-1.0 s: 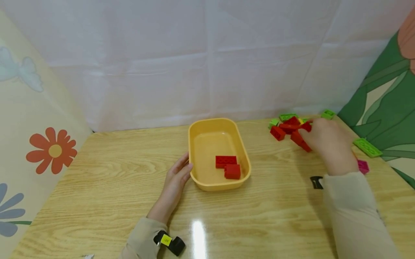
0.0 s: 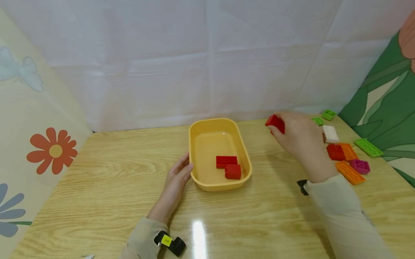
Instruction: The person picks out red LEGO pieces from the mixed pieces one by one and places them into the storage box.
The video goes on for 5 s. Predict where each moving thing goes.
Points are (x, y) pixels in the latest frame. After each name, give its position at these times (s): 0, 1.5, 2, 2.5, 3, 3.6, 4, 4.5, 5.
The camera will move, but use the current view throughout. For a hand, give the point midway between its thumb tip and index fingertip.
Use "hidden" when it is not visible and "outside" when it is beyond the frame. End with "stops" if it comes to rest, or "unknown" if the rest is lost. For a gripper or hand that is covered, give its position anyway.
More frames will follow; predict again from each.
red rectangular LEGO brick: (276, 123) (225, 163) (221, 172) (220, 176) (220, 176) (217, 179) stops
right hand: (282, 123) (230, 164) (227, 174) (226, 179) (225, 177) (225, 178) (226, 175) (231, 165) (243, 151)

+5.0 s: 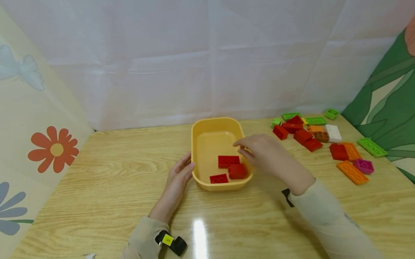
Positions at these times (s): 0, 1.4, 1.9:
right hand: (245, 150) (280, 132) (292, 124)

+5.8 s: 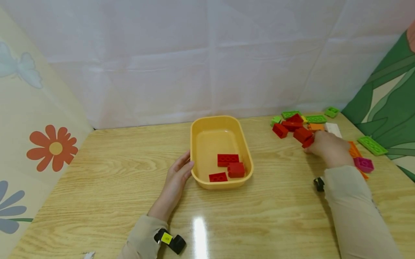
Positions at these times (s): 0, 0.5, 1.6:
small curved red LEGO brick: (308, 142) (306, 143) (301, 135)
right hand: (318, 149) (318, 149) (313, 141)

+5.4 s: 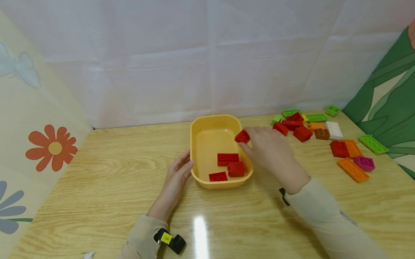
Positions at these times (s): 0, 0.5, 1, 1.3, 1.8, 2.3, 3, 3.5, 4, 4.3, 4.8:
small curved red LEGO brick: (243, 137) (232, 145) (225, 154) (223, 161) (223, 165) (222, 165) (219, 168) stops
right hand: (251, 139) (240, 146) (231, 156) (229, 162) (228, 165) (228, 166) (229, 163) (238, 151) (251, 139) (258, 134) (267, 129)

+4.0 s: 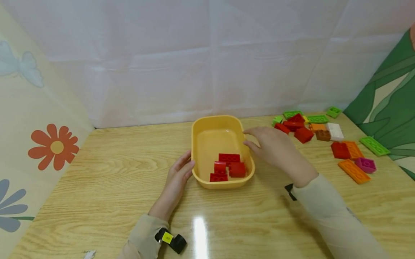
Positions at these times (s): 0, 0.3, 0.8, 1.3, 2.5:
right hand: (252, 140) (260, 135) (268, 130) (275, 128) (297, 126)

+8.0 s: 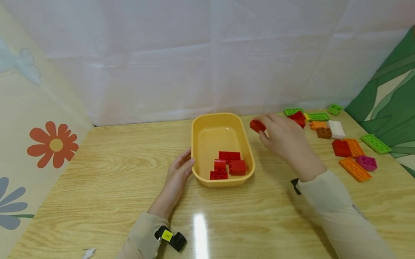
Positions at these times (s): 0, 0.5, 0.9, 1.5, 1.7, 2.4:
rounded red LEGO brick: (257, 126) (252, 127) (249, 128) (244, 132) (242, 133) (235, 140)
right hand: (266, 126) (261, 127) (258, 129) (252, 132) (250, 135) (243, 141)

